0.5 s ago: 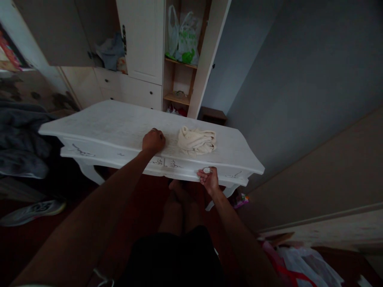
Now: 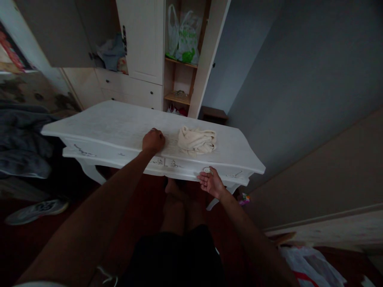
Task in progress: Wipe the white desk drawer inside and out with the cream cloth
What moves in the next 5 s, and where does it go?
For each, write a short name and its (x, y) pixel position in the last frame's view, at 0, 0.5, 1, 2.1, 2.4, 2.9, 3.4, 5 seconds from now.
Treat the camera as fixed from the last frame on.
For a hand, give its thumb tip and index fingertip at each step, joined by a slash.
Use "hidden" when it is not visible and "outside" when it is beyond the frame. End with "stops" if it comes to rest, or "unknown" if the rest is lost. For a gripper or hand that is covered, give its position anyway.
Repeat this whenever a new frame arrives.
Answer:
cream cloth: (197, 141) (197, 141) (197, 141) (197, 141) (197, 141) (197, 141) (201, 142) (206, 185)
left hand: (162, 135)/(161, 137) (161, 136)/(161, 137) (161, 135)/(161, 138) (161, 136)/(161, 138) (162, 135)/(161, 138) (197, 130)/(187, 121) (204, 148)/(205, 133) (208, 179)/(202, 178)
right hand: (209, 168)/(202, 173) (215, 168)/(212, 171) (233, 142)/(234, 145) (237, 138)/(234, 146) (236, 138)/(234, 146) (235, 139)/(232, 147) stops

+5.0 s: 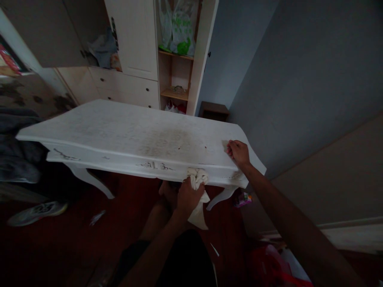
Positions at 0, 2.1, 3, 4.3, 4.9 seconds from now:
cream cloth: (198, 190) (232, 201) (210, 192) (162, 186) (170, 121)
left hand: (200, 183)/(194, 181) (238, 187)/(233, 180) (231, 188)/(231, 184) (160, 167)/(157, 169) (166, 97)/(163, 103)

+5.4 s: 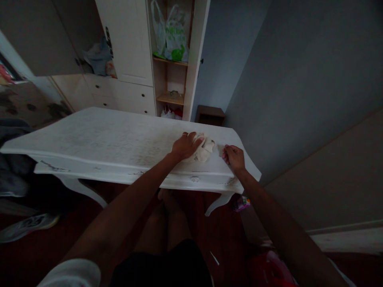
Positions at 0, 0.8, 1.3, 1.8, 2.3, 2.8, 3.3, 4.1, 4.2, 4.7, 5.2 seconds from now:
left hand: (201, 136)/(196, 131) (135, 129)/(141, 136) (151, 141)/(145, 128) (148, 141)/(151, 140) (144, 137)/(148, 135) (145, 138)/(149, 137) (143, 138)/(147, 137) (139, 149)/(143, 148) (154, 168)/(158, 170) (194, 176)/(196, 184) (196, 188)/(197, 195)

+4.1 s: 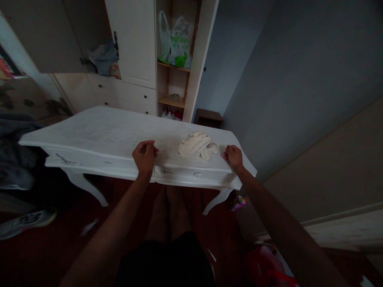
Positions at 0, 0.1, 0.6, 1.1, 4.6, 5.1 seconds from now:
cream cloth: (197, 147) (197, 147) (197, 147) (197, 147) (206, 189) (170, 187)
white desk drawer: (197, 175) (197, 175) (196, 176) (198, 180) (193, 217) (193, 217)
left hand: (151, 145)/(154, 144) (165, 162)/(168, 164) (197, 172)/(199, 179) (199, 182)/(200, 188) (198, 261)/(200, 268) (199, 263)/(199, 257)
right hand: (226, 145)/(226, 151) (226, 144)/(226, 151) (227, 144)/(226, 151) (228, 146)/(226, 151) (209, 190)/(215, 180) (170, 186)/(174, 171)

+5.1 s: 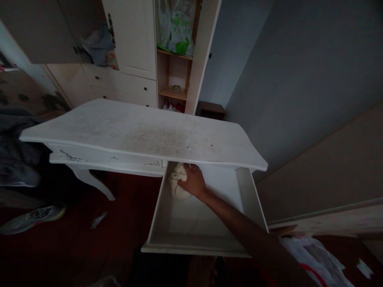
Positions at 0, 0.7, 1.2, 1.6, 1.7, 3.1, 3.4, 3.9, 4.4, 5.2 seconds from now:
cream cloth: (178, 181) (178, 180) (179, 187) (184, 224) (184, 214) (178, 198) (174, 221) (190, 225) (230, 219) (222, 178)
left hand: (213, 255)/(211, 249) (213, 255)/(211, 250) (213, 253)/(211, 248) (211, 252)/(209, 245) (211, 252)/(209, 245) (213, 254)/(211, 247) (210, 252)/(209, 245) (213, 251)/(215, 267) (212, 252)/(213, 271) unknown
right hand: (178, 180)/(182, 165) (175, 179)/(171, 174) (176, 189)/(171, 182) (182, 228)/(165, 220) (183, 215)/(168, 201) (174, 196)/(168, 180) (175, 229)/(164, 201) (192, 233)/(174, 227) (238, 227)/(223, 219) (228, 176)/(226, 168)

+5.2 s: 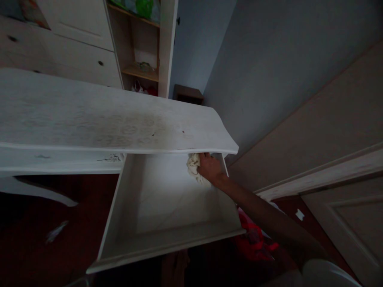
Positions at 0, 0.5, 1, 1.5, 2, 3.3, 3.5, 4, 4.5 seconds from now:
cream cloth: (197, 167) (171, 170) (144, 174) (145, 224) (143, 179) (183, 232) (201, 227) (216, 202) (203, 168)
right hand: (202, 164)/(200, 155) (171, 168)/(175, 153) (139, 169)/(138, 155) (141, 222)/(132, 214) (147, 178)/(143, 161) (191, 245)/(176, 232) (212, 241)/(197, 228) (230, 208)/(219, 210) (206, 171)/(202, 173)

